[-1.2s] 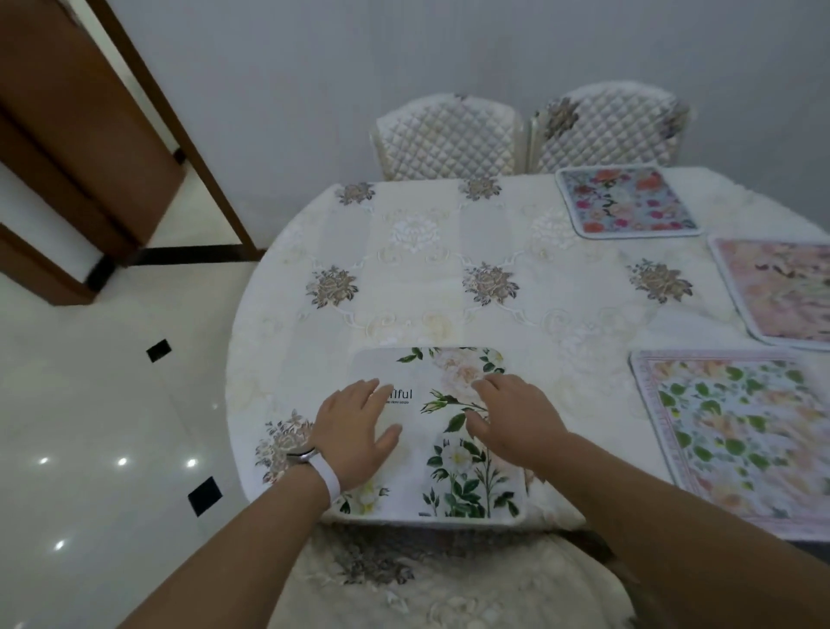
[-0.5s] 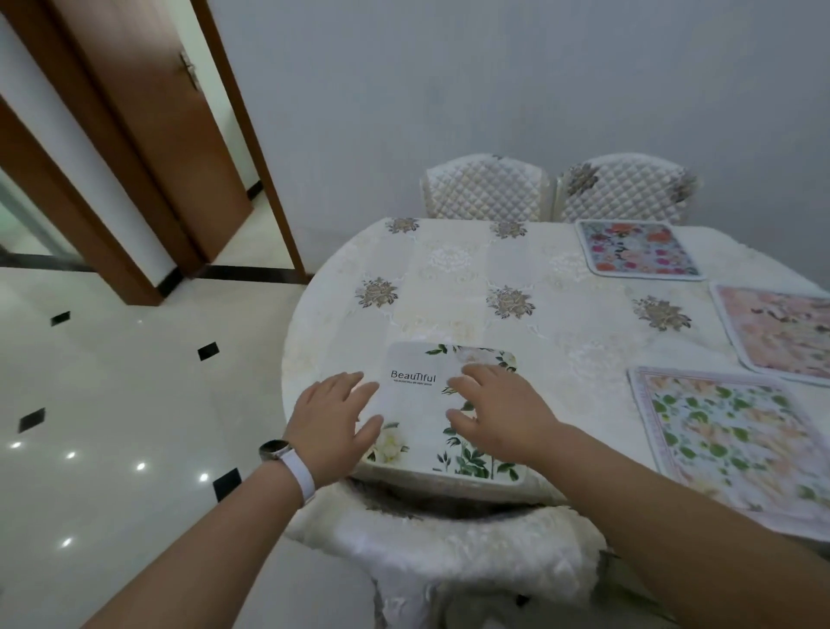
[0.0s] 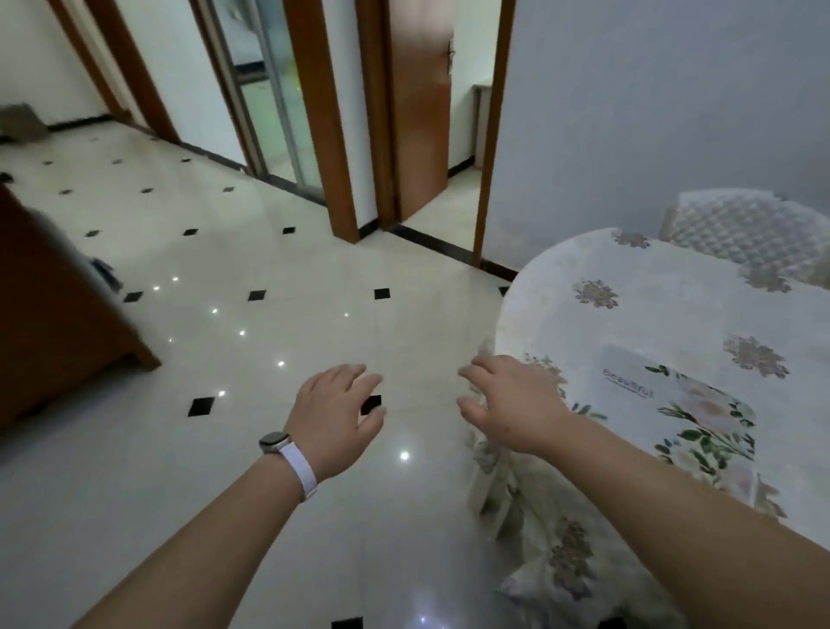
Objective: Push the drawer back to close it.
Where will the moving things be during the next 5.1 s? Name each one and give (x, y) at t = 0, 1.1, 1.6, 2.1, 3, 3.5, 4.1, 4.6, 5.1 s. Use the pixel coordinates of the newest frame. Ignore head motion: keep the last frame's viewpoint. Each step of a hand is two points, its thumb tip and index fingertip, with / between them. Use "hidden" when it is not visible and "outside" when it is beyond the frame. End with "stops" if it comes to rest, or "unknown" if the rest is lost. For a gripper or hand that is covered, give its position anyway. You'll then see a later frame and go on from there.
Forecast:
left hand: (378, 408)/(373, 385) outside unknown
right hand: (459, 393)/(458, 366) outside outside unknown

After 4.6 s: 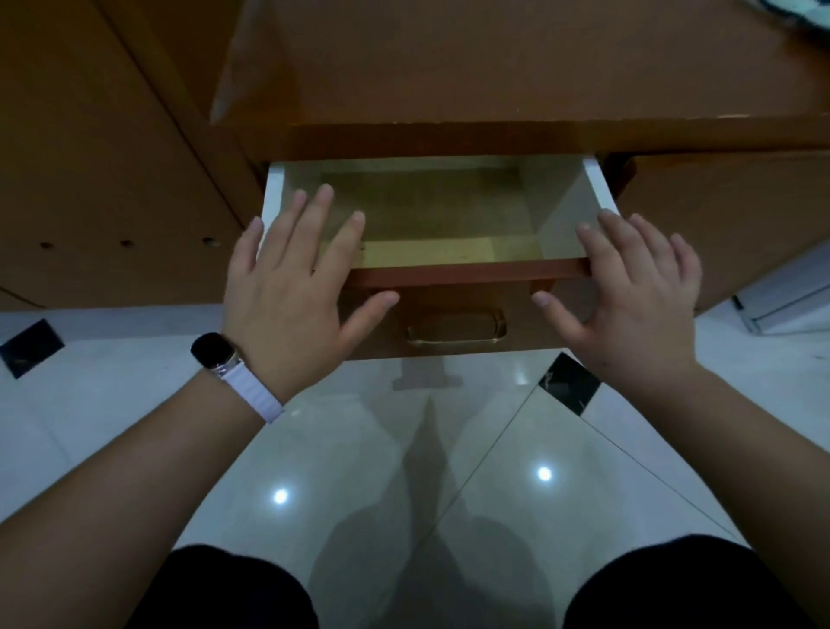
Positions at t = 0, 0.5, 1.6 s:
wooden drawer with brass handle: (438, 259) (436, 230) (432, 213)
left hand: (386, 282)/(346, 212) (373, 255)/(337, 190) (362, 252)/(339, 188)
right hand: (542, 285)/(590, 227) (527, 242)/(584, 175) (501, 262)/(534, 194)

